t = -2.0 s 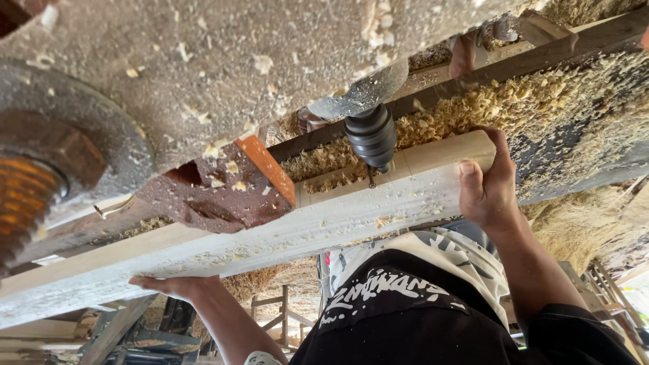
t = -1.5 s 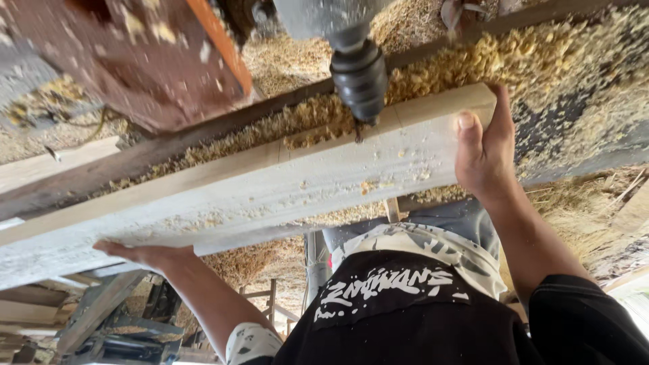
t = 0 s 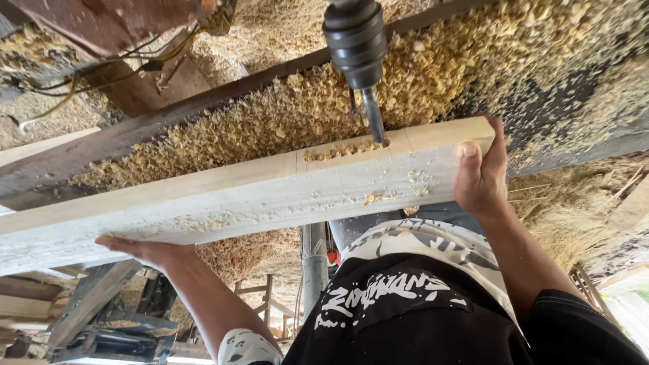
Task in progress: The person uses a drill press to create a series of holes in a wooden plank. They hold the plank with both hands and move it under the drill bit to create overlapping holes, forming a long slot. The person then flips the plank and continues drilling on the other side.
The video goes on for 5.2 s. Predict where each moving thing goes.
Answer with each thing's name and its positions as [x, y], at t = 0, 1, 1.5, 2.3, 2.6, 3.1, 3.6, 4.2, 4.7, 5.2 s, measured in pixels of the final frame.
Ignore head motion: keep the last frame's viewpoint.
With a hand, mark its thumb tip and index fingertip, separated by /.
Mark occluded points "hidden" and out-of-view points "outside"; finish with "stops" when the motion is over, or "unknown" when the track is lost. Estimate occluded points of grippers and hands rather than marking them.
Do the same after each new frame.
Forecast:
long pale wooden plank: [245, 195] [224, 186] [237, 202] [242, 200] [236, 196] [231, 192] [220, 185] [237, 199] [239, 199] [228, 192]
left hand: [105, 253]/[113, 235] [84, 252]/[99, 229] [101, 255]/[106, 238] [105, 256]/[113, 233] [104, 253]/[117, 234] [99, 245]/[117, 224] [88, 248]/[95, 227] [99, 250]/[108, 232] [104, 255]/[114, 239] [99, 249]/[112, 238]
right hand: [473, 149]/[469, 124] [470, 99]/[471, 85] [460, 155]/[457, 137] [466, 151]/[463, 133] [469, 131]/[466, 107] [469, 109]/[470, 84] [474, 115]/[468, 88] [464, 158]/[463, 135] [469, 141]/[466, 123] [469, 107]/[465, 97]

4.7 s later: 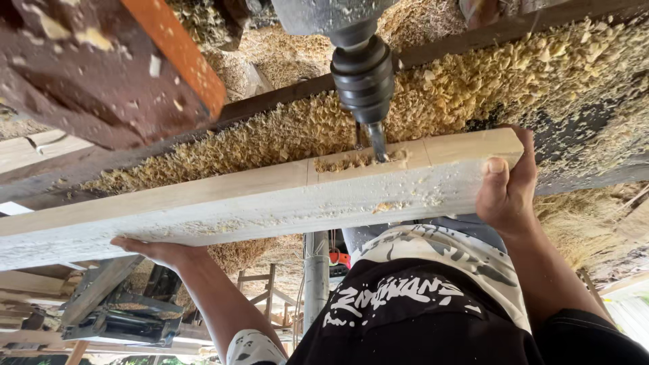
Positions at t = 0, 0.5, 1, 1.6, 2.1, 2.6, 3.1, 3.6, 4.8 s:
long pale wooden plank: [256, 203] [245, 197] [254, 200] [264, 199] [258, 197] [249, 188] [259, 199] [263, 198] [272, 210]
left hand: [117, 251]/[125, 232] [112, 246]/[123, 232] [115, 244]/[125, 219] [121, 247]/[127, 225] [120, 250]/[130, 229] [117, 241]/[127, 230] [125, 247]/[131, 229] [127, 245]/[134, 227] [140, 256]/[141, 235]
right hand: [499, 162]/[493, 139] [505, 129]/[496, 115] [505, 157]/[495, 136] [508, 162]/[500, 139] [511, 140]/[500, 118] [513, 128]/[508, 96] [498, 151]/[501, 123] [502, 160]/[495, 140] [503, 171]/[495, 157]

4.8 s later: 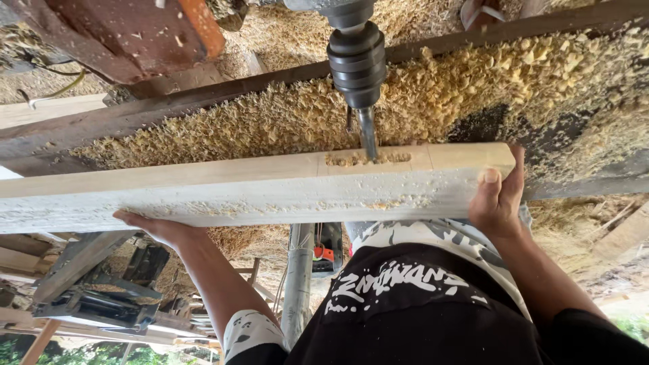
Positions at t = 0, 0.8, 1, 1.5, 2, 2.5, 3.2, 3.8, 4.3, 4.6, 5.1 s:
long pale wooden plank: [263, 189] [250, 170] [255, 167] [267, 184] [263, 173] [256, 168] [271, 184] [259, 169] [266, 178] [271, 178] [268, 171]
left hand: [121, 223]/[125, 205] [108, 211]/[113, 198] [108, 207]/[113, 193] [121, 213]/[131, 199] [114, 210]/[129, 191] [108, 206]/[120, 190] [127, 210]/[136, 196] [116, 207]/[129, 194] [123, 207]/[133, 189] [127, 208]/[136, 194] [124, 208]/[134, 196]
right hand: [493, 170]/[487, 159] [512, 132]/[503, 119] [514, 135]/[506, 123] [493, 172]/[487, 159] [505, 147]/[498, 129] [521, 123]/[511, 110] [496, 171]/[490, 157] [514, 123]/[507, 110] [501, 154]/[494, 144] [501, 161]/[496, 146] [513, 139]/[505, 130]

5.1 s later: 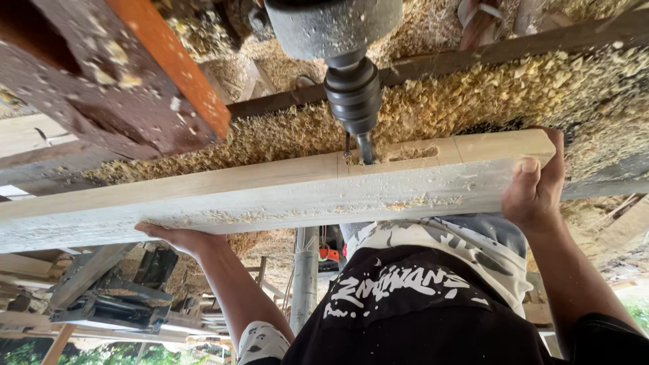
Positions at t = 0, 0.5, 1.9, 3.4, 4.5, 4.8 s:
long pale wooden plank: [282, 194] [279, 190] [286, 184] [287, 182] [281, 168] [279, 167]
left hand: [141, 233]/[149, 217] [136, 232]/[146, 215] [140, 230]/[150, 210] [143, 226]/[153, 202] [122, 205]/[139, 188] [119, 214]/[138, 191]
right hand: [532, 161]/[520, 147] [546, 140]/[532, 129] [552, 145]/[538, 129] [553, 142]/[542, 132] [582, 98]/[594, 60] [583, 91]/[594, 57]

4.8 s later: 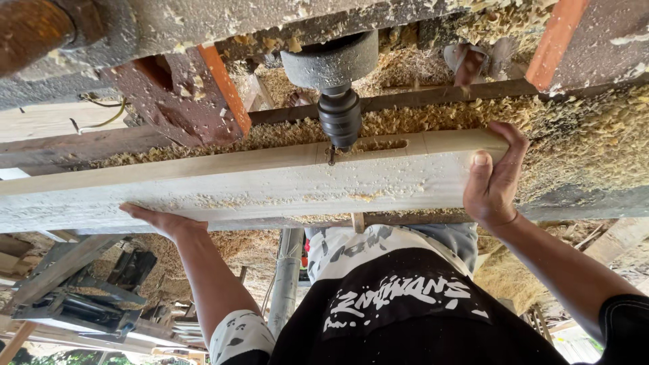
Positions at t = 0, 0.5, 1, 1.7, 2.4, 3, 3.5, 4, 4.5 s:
long pale wooden plank: [266, 185] [252, 186] [243, 187] [244, 193] [275, 195] [244, 195] [269, 197] [245, 200] [266, 194]
left hand: [122, 213]/[139, 194] [114, 220]/[129, 191] [105, 215]/[125, 185] [108, 219]/[124, 192] [131, 232]/[141, 197] [106, 223]/[121, 191] [137, 230]/[147, 208] [110, 231]/[129, 202] [127, 225]/[140, 192]
right hand: [485, 151]/[494, 129] [468, 155]/[480, 126] [455, 165]/[469, 136] [457, 164]/[465, 138] [496, 158]/[504, 135] [452, 174]/[459, 148] [480, 165]/[483, 141] [446, 171]/[451, 151] [480, 159]/[480, 139]

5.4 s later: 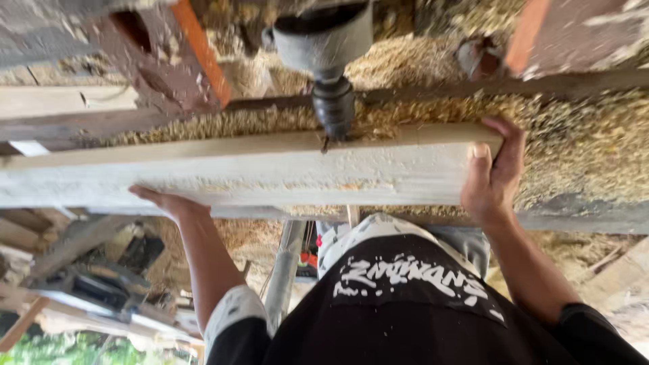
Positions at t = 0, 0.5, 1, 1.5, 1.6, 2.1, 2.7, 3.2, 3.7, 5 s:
long pale wooden plank: [264, 172] [242, 175] [279, 169] [304, 186] [299, 180] [297, 182] [286, 171] [244, 175] [257, 191] [338, 207]
left hand: [135, 194]/[152, 192] [116, 199]/[137, 181] [141, 193]/[158, 170] [160, 206]/[174, 170] [159, 204]/[176, 182] [151, 199]/[169, 177] [140, 194]/[160, 179] [112, 197]/[135, 172] [131, 202]/[146, 183] [222, 195]/[235, 178]
right hand: [484, 141]/[486, 124] [451, 145]/[455, 126] [514, 149]/[515, 126] [515, 174]/[513, 155] [512, 161]/[512, 145] [517, 162]/[515, 146] [530, 145]/[528, 129] [460, 152]/[463, 132] [450, 194]/[452, 176] [599, 241]/[576, 212]

